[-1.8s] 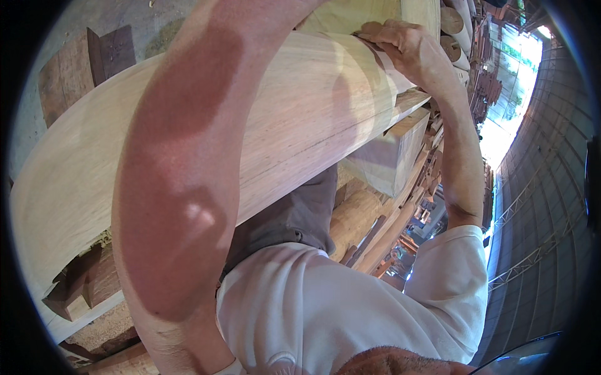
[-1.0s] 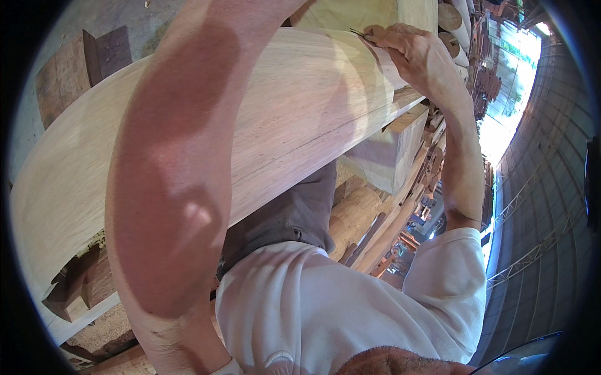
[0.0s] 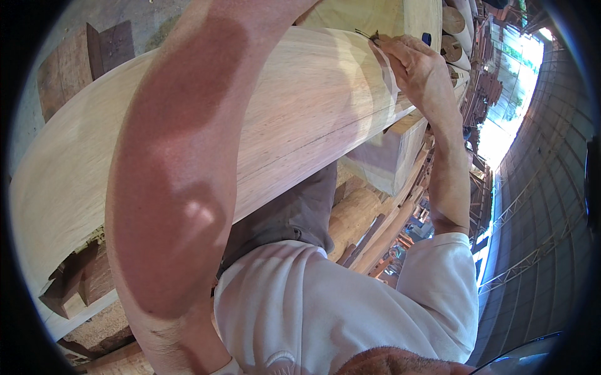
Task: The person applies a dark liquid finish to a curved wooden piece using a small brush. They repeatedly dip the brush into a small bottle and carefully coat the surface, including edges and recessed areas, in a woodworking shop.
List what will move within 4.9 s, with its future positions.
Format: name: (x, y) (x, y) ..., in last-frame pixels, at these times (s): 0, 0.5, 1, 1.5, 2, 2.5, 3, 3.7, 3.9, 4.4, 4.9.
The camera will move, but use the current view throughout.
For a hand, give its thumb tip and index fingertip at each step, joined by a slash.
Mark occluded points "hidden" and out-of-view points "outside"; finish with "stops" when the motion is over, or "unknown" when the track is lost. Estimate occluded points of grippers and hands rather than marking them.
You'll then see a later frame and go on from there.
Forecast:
small dark blue ink bottle: hidden hidden outside (397, 63) (396, 87) (394, 88) (402, 97) (416, 84) (416, 89) (421, 93) (416, 85)
thin pale ink brush with dark tip: (375, 41) (374, 43) (422, 102) (430, 110) (421, 56) (422, 54) hidden hidden hidden (433, 61) (424, 44)
left hand: outside outside outside (391, 83)/(404, 53) (390, 102)/(400, 75) (386, 99)/(399, 73) (390, 107)/(405, 77) (400, 98)/(420, 72) (397, 101)/(422, 76) (403, 108)/(425, 79) (399, 96)/(423, 74)
right hand: (388, 55)/(380, 43) (385, 62)/(379, 48) (428, 123)/(430, 112) (431, 120)/(433, 111) (424, 64)/(424, 57) (426, 58)/(425, 54) (427, 58)/(426, 52) (427, 62)/(427, 57) (427, 60)/(427, 56) (432, 63)/(430, 59) (429, 48)/(421, 45)

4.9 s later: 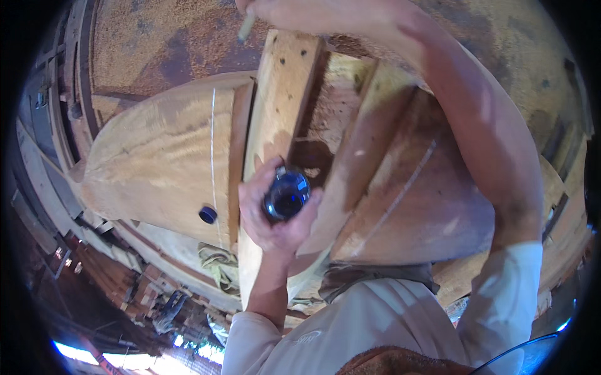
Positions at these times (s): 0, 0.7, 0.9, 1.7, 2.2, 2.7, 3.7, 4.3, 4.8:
small dark blue ink bottle: (286, 195) (260, 252) (253, 268) (257, 268) (263, 269) (252, 257) outside (565, 280) hidden
thin pale ink brush with dark tip: (247, 26) (478, 177) (476, 170) (445, 234) (472, 180) (408, 229) (552, 320) hidden hidden
left hand: (320, 188)/(269, 167) (280, 252)/(249, 243) (265, 266)/(245, 261) (270, 271)/(247, 265) (274, 267)/(250, 261) (264, 255)/(241, 249) outside unknown
right hand: (254, 6)/(256, 19) (483, 194)/(486, 179) (479, 182)/(485, 167) (453, 245)/(460, 233) (482, 196)/(486, 190) (422, 235)/(416, 227) unknown

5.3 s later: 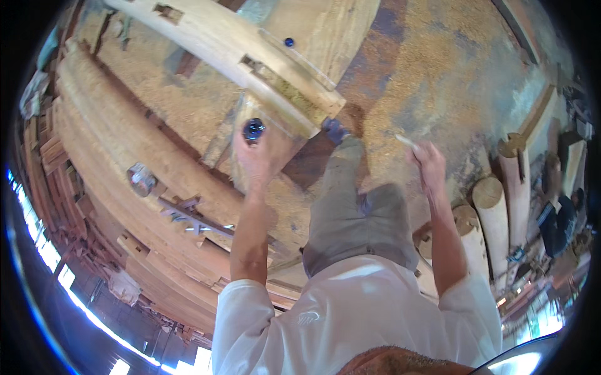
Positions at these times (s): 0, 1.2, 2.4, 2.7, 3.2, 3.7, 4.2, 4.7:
small dark blue ink bottle: (253, 130) (199, 42) stops
thin pale ink brush with dark tip: (407, 142) (264, 12) (270, 39) (271, 39) (271, 38) (271, 37) (268, 36) hidden
left hand: (267, 129)/(249, 122) (207, 38)/(192, 44) stops
right hand: (416, 147)/(413, 144) (264, 8)/(263, 10) (270, 35)/(272, 38) (271, 35)/(273, 39) (270, 35)/(271, 39) (270, 32)/(272, 36) (265, 33)/(269, 36) (277, 45)/(279, 46)

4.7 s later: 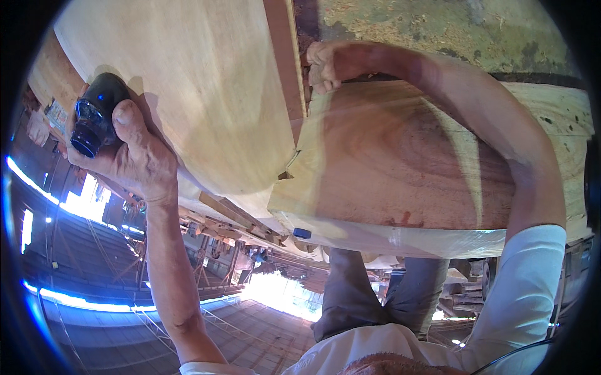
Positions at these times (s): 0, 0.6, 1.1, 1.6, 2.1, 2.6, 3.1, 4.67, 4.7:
small dark blue ink bottle: (98, 112) (97, 113) (122, 114) (105, 111) (117, 84) hidden hidden (168, 204) (168, 205)
left hand: (124, 103)/(81, 112) (124, 99)/(78, 107) (140, 103)/(92, 104) (133, 97)/(81, 104) (152, 66)/(96, 72) (161, 27)/(93, 37) (170, 200)/(143, 202) (180, 205)/(159, 194) (180, 205)/(160, 195)
right hand: (315, 81)/(316, 82) (314, 87)/(319, 96) (310, 86)/(314, 93) (311, 71)/(313, 66) (370, 37)/(374, 36) (388, 203)/(408, 187) (398, 195)/(419, 181) (341, 181)/(343, 172) (335, 178)/(337, 170)

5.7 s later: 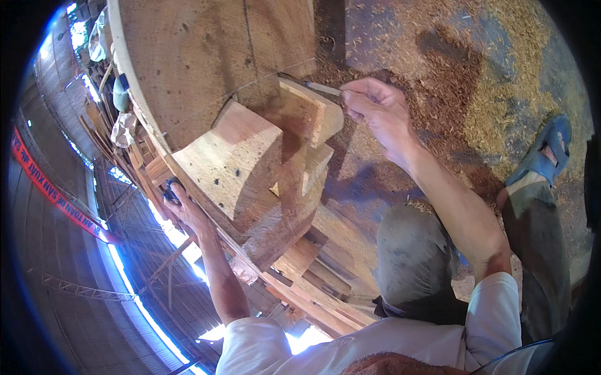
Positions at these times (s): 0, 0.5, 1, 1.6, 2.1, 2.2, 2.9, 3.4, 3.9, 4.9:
small dark blue ink bottle: (173, 191) (172, 190) (172, 189) (176, 186) (183, 170) (181, 170) (180, 175) (178, 181) (188, 172) (327, 251)
thin pale ink brush with dark tip: (324, 89) (305, 81) (320, 84) (318, 70) (256, 98) (253, 112) (305, 234) (286, 233) (252, 259) (371, 278)
left hand: (173, 183)/(171, 185) (172, 184)/(174, 183) (173, 182)/(172, 183) (178, 178)/(180, 179) (187, 161)/(181, 165) (185, 164)/(181, 168) (182, 166)/(179, 170) (178, 172)/(176, 173) (190, 163)/(185, 167) (345, 247)/(310, 243)
right hand: (342, 97)/(338, 93) (326, 86)/(320, 85) (339, 92)/(335, 89) (342, 93)/(336, 82) (272, 107)/(275, 94) (268, 122)/(272, 103) (324, 242)/(317, 231) (296, 227)/(290, 219) (235, 253)/(241, 237) (379, 287)/(375, 266)

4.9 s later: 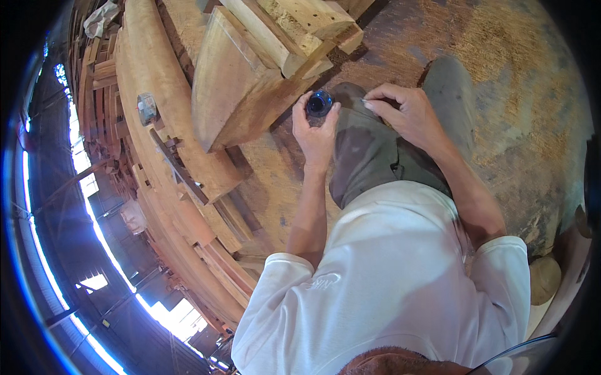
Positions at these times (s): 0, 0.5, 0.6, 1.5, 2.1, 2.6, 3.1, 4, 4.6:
small dark blue ink bottle: (318, 105) (331, 105) (326, 105) (320, 92) (318, 110) (323, 118) (217, 90) (216, 70) (219, 69)
thin pale ink brush with dark tip: (366, 102) (370, 96) (363, 89) (349, 87) (322, 111) (329, 122) (300, 74) (287, 75) (283, 76)
left hand: (334, 105)/(310, 94) (349, 107)/(320, 92) (343, 106)/(315, 93) (339, 96)/(309, 82) (329, 115)/(306, 100) (338, 121)/(312, 110) (233, 81)/(209, 88) (231, 59)/(211, 68) (233, 57)/(211, 69)
right hand: (373, 104)/(369, 97) (376, 102)/(368, 94) (373, 94)/(363, 88) (372, 91)/(364, 82) (339, 124)/(340, 121) (341, 127)/(341, 124) (316, 78)/(312, 72) (305, 78)/(293, 72) (300, 78)/(291, 74)

